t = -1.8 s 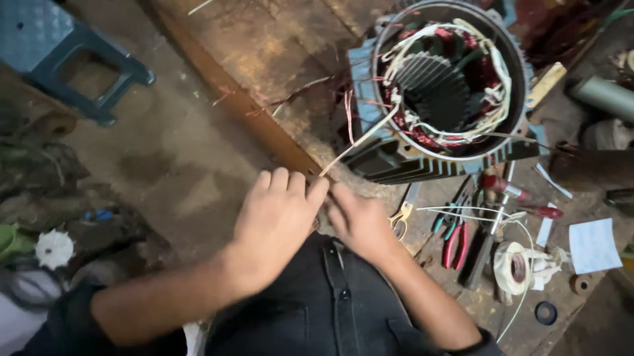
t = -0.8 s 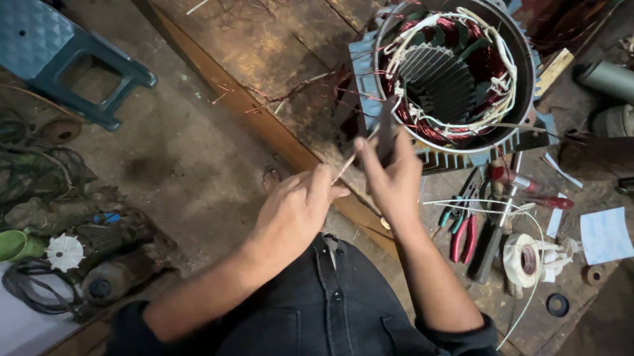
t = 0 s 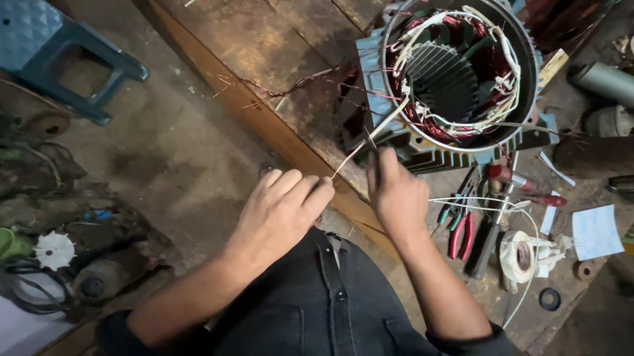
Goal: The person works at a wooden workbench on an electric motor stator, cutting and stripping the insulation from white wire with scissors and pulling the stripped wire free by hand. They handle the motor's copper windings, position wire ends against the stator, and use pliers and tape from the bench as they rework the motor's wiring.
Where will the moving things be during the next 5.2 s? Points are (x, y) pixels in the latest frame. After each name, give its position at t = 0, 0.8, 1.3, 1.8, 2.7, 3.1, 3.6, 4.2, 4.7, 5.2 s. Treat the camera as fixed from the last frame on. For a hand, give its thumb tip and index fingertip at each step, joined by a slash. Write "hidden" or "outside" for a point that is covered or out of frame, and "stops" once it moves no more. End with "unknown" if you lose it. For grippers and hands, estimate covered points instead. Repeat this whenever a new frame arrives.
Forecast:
blue electric motor stator: (454, 81) (454, 81) (454, 81) (450, 74) (438, 77) (433, 82) (433, 82) (436, 81) (422, 64) (419, 65)
knife with dark handle: (371, 143) (399, 192) (413, 216) (405, 218) (396, 221) (405, 215) (567, 139) (580, 126) (523, 184) (362, 263)
copper lead wire with long white sleeve: (359, 148) (353, 145) (320, 53) stops
left hand: (317, 209)/(328, 183) (308, 184)/(312, 185) (263, 164)/(264, 162) (399, 108)/(404, 89) (454, 147)/(472, 128) (415, 123)/(423, 111) (349, 128)/(327, 105) (368, 110)/(347, 74) (327, 29)/(342, 5) (358, 169)/(372, 161)
right hand: (361, 181)/(366, 174) (339, 179)/(346, 173) (407, 227)/(404, 230) (398, 226)/(395, 233) (389, 226)/(395, 225) (402, 216)/(411, 202) (558, 134)/(528, 131) (562, 113)/(551, 116) (509, 170)/(501, 162) (362, 257)/(355, 267)

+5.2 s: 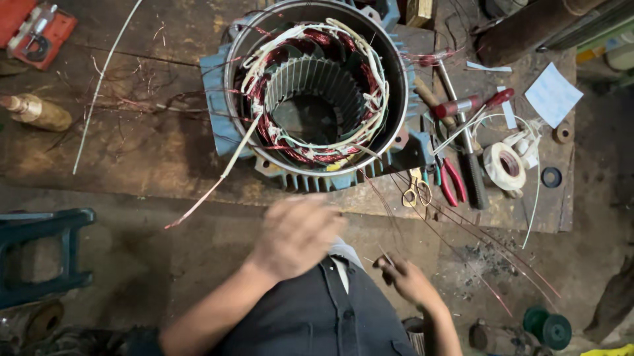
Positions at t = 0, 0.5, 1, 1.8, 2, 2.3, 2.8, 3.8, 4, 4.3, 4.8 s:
knife with dark handle: (387, 260) (499, 262) (460, 224) (412, 293) (406, 301) (387, 306) (397, 322) (344, 312) (362, 228) (333, 190) (329, 205)
copper lead wire with short white sleeve: (386, 170) (387, 177) (387, 186) (373, 207) (367, 207) (349, 213) (371, 208) (335, 187) (331, 194) (327, 198) (322, 204)
left hand: (330, 223)/(337, 213) (383, 210)/(387, 200) (361, 180)/(372, 180) (370, 223)/(369, 223) (367, 225)/(367, 228) (347, 229)/(348, 236) (345, 226)/(344, 228) (334, 194)/(334, 191) (315, 219)/(317, 217) (294, 250)/(303, 241) (290, 256)/(299, 249)
right hand: (384, 257)/(384, 266) (425, 233)/(439, 209) (410, 214)/(427, 206) (391, 255)/(390, 251) (383, 256)/(386, 253) (366, 261)/(364, 258) (366, 264)/(377, 270) (344, 294)/(328, 282) (352, 244)/(358, 226) (341, 218)/(345, 216) (335, 230)/(340, 224)

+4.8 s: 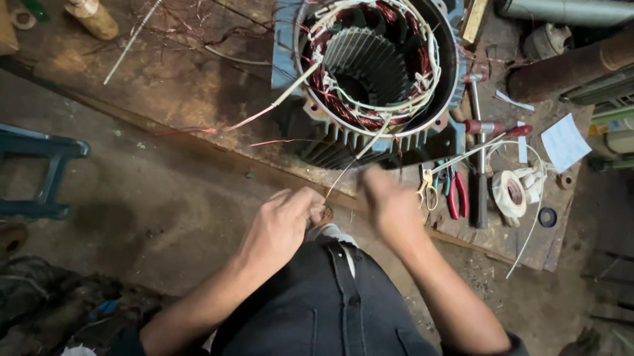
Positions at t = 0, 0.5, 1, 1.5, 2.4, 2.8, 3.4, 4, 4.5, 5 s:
knife with dark handle: (350, 174) (342, 187) (334, 201) (329, 198) (327, 198) (364, 174) (350, 163) hidden hidden hidden
copper lead wire with short white sleeve: (352, 163) (348, 162) (353, 160) (352, 160) (356, 163) (355, 161) (347, 159) (316, 163) (292, 154) (275, 147)
left hand: (305, 208)/(316, 203) (311, 203)/(313, 208) (323, 211)/(323, 205) (303, 218)/(315, 193) (326, 237)/(325, 204) (334, 216)/(330, 199) (320, 229)/(323, 205) (288, 201)/(280, 183) unknown
right hand: (350, 199)/(357, 194) (348, 201)/(353, 196) (347, 212)/(351, 202) (347, 203)/(349, 190) (350, 202)/(352, 192) (362, 188)/(364, 183) (346, 190)/(352, 184) (345, 214)/(342, 204) (324, 199)/(321, 185) (336, 206)/(335, 190)

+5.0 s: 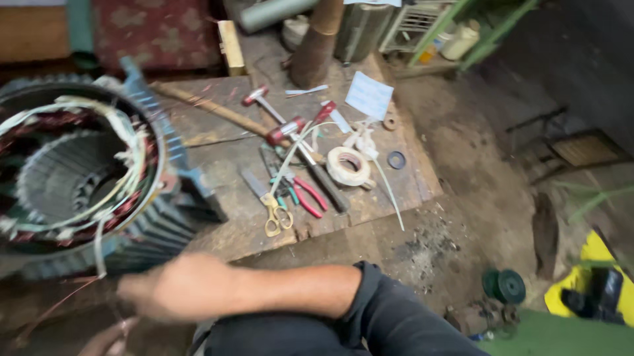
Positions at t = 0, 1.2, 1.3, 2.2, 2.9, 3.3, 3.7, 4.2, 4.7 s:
knife with dark handle: hidden (137, 264) (140, 266) (124, 249) (144, 292) (143, 282) (151, 244) (133, 252) (133, 275)
left hand: (136, 329)/(140, 314) (131, 354)/(108, 328) outside/(116, 332) outside/(103, 336) outside/(97, 337) outside/(110, 335) (108, 354)/(98, 329) outside/(113, 343) outside/(124, 346)
right hand: (145, 317)/(135, 301) (156, 276)/(155, 271) (154, 273)/(161, 263) (147, 269)/(153, 261) (159, 287)/(151, 275) (152, 286)/(161, 274) (161, 267)/(167, 259) (143, 276)/(160, 268) (153, 290)/(151, 280)

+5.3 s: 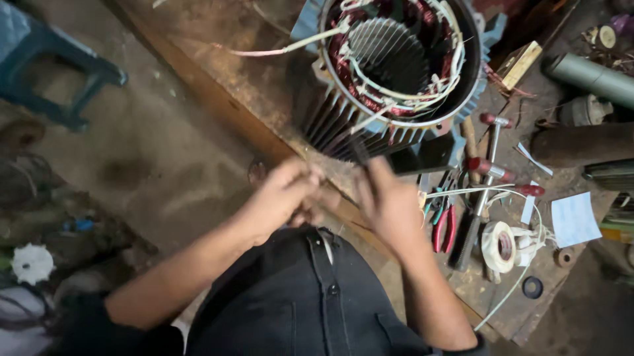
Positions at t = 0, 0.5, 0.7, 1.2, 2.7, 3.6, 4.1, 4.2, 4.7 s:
knife with dark handle: (361, 154) (325, 174) (348, 152) (437, 189) (329, 174) (331, 162) (346, 148) (316, 176) (354, 130)
left hand: (317, 180)/(324, 170) (298, 197)/(301, 189) (301, 200)/(304, 192) (327, 150)/(335, 120) (306, 192)/(308, 180) (289, 219)/(307, 170) (296, 201)/(306, 176) (306, 185)/(304, 176) (294, 194)/(304, 178)
right hand: (357, 180)/(366, 173) (331, 190)/(338, 172) (338, 169)/(347, 166) (424, 194)/(417, 202) (338, 177)/(349, 176) (335, 169)/(347, 168) (335, 174)/(347, 172) (323, 191)/(332, 179) (340, 161)/(354, 162)

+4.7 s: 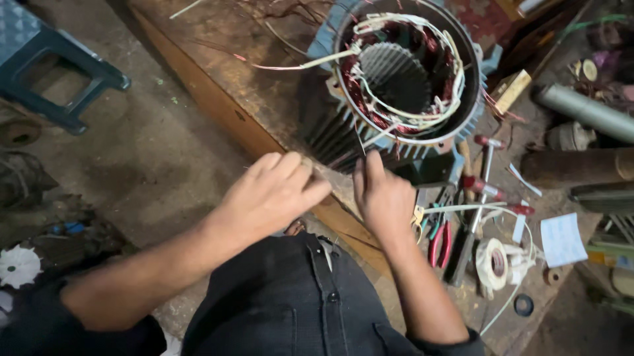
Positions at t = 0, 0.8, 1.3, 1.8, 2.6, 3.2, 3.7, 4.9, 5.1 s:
knife with dark handle: (361, 144) (359, 176) (343, 168) (355, 158) (326, 175) (349, 178) (351, 160) (363, 144) (346, 166)
left hand: (303, 203)/(314, 187) (308, 189)/(324, 178) (292, 217)/(309, 187) (303, 210)/(309, 190) (302, 207)/(310, 187) (317, 202)/(318, 187) (301, 201)/(312, 179) (300, 205)/(312, 185) (298, 213)/(310, 188)
right hand: (346, 173)/(359, 175) (360, 178)/(370, 169) (342, 179)/(352, 177) (338, 178)/(348, 178) (331, 192)/(342, 181) (346, 192)/(352, 192) (345, 179)/(356, 181) (345, 170)/(358, 172) (340, 176)/(353, 177)

